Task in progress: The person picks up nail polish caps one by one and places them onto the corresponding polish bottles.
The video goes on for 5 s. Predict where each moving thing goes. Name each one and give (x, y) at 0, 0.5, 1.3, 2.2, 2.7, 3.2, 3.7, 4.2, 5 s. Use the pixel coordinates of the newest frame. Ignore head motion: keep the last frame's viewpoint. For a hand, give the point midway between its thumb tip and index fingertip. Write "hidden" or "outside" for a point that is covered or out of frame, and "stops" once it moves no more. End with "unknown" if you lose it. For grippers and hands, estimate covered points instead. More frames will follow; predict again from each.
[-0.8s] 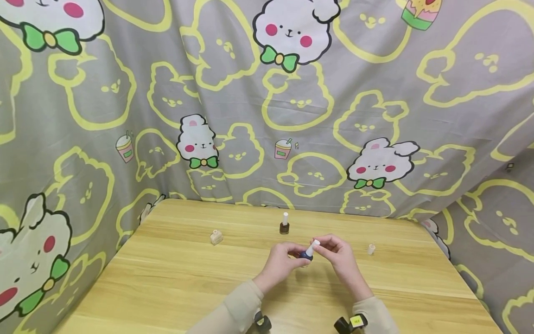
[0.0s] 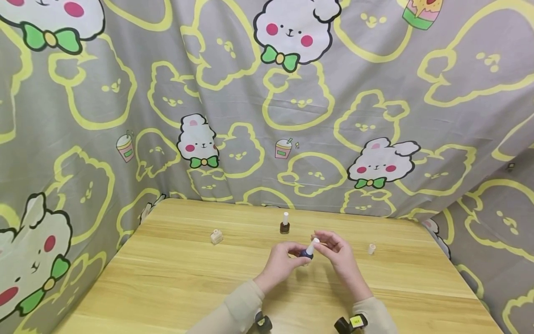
blue nail polish bottle: (306, 255) (306, 255) (308, 256) (305, 254) (299, 245) (289, 235) (276, 229) (271, 229) (267, 228)
white nail polish cap: (313, 246) (313, 246) (314, 248) (312, 245) (304, 235) (291, 224) (277, 219) (271, 219) (267, 217)
left hand: (312, 257) (312, 258) (313, 259) (311, 255) (302, 246) (290, 236) (277, 230) (272, 229) (267, 227)
right hand: (317, 240) (317, 242) (316, 244) (321, 241) (339, 234) (364, 229) (385, 228) (397, 231) (403, 238)

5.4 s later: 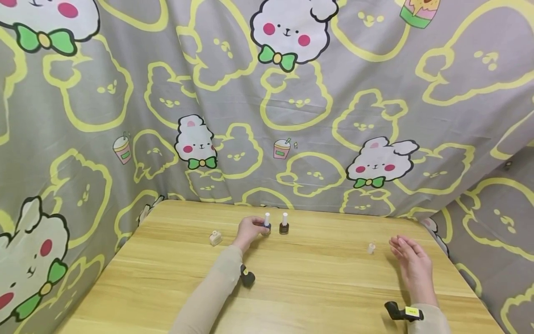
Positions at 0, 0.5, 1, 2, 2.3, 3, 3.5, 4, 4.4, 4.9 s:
left hand: (267, 228) (269, 227) (266, 224) (258, 238) (251, 242) (232, 248) (218, 250) (211, 241) (215, 238) (217, 239)
right hand: (404, 240) (399, 244) (388, 243) (379, 245) stops

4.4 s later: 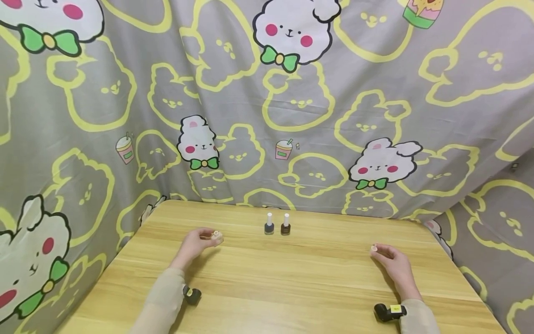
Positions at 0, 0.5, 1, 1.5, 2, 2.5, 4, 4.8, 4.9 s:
beige nail polish bottle: (217, 238) (216, 238) (217, 239) (223, 240) (235, 240) (249, 240) (293, 243) (304, 243) (306, 244)
white nail polish cap: (374, 250) (374, 249) (376, 247) (376, 245) (375, 241) (371, 238) (351, 237) (343, 239) (341, 240)
left hand: (216, 238) (218, 239) (218, 242) (224, 243) (237, 242) (251, 243) (297, 246) (308, 246) (310, 247)
right hand: (375, 250) (378, 249) (380, 248) (379, 245) (378, 241) (373, 237) (352, 238) (342, 239) (339, 240)

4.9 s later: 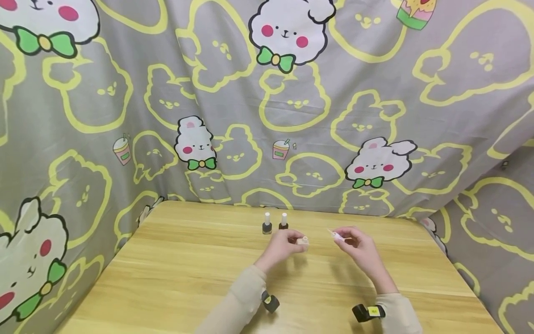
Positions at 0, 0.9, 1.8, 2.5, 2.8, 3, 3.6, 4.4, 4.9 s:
beige nail polish bottle: (303, 243) (307, 245) (308, 249) stops
white nail polish cap: (338, 238) (332, 242) (328, 245) (322, 248) (320, 248) stops
left hand: (307, 245) (312, 249) (314, 253) (318, 257) (318, 257) (319, 257) (316, 251) stops
right hand: (336, 238) (328, 243) (325, 247) (321, 249) (320, 248) (320, 248) (323, 239) stops

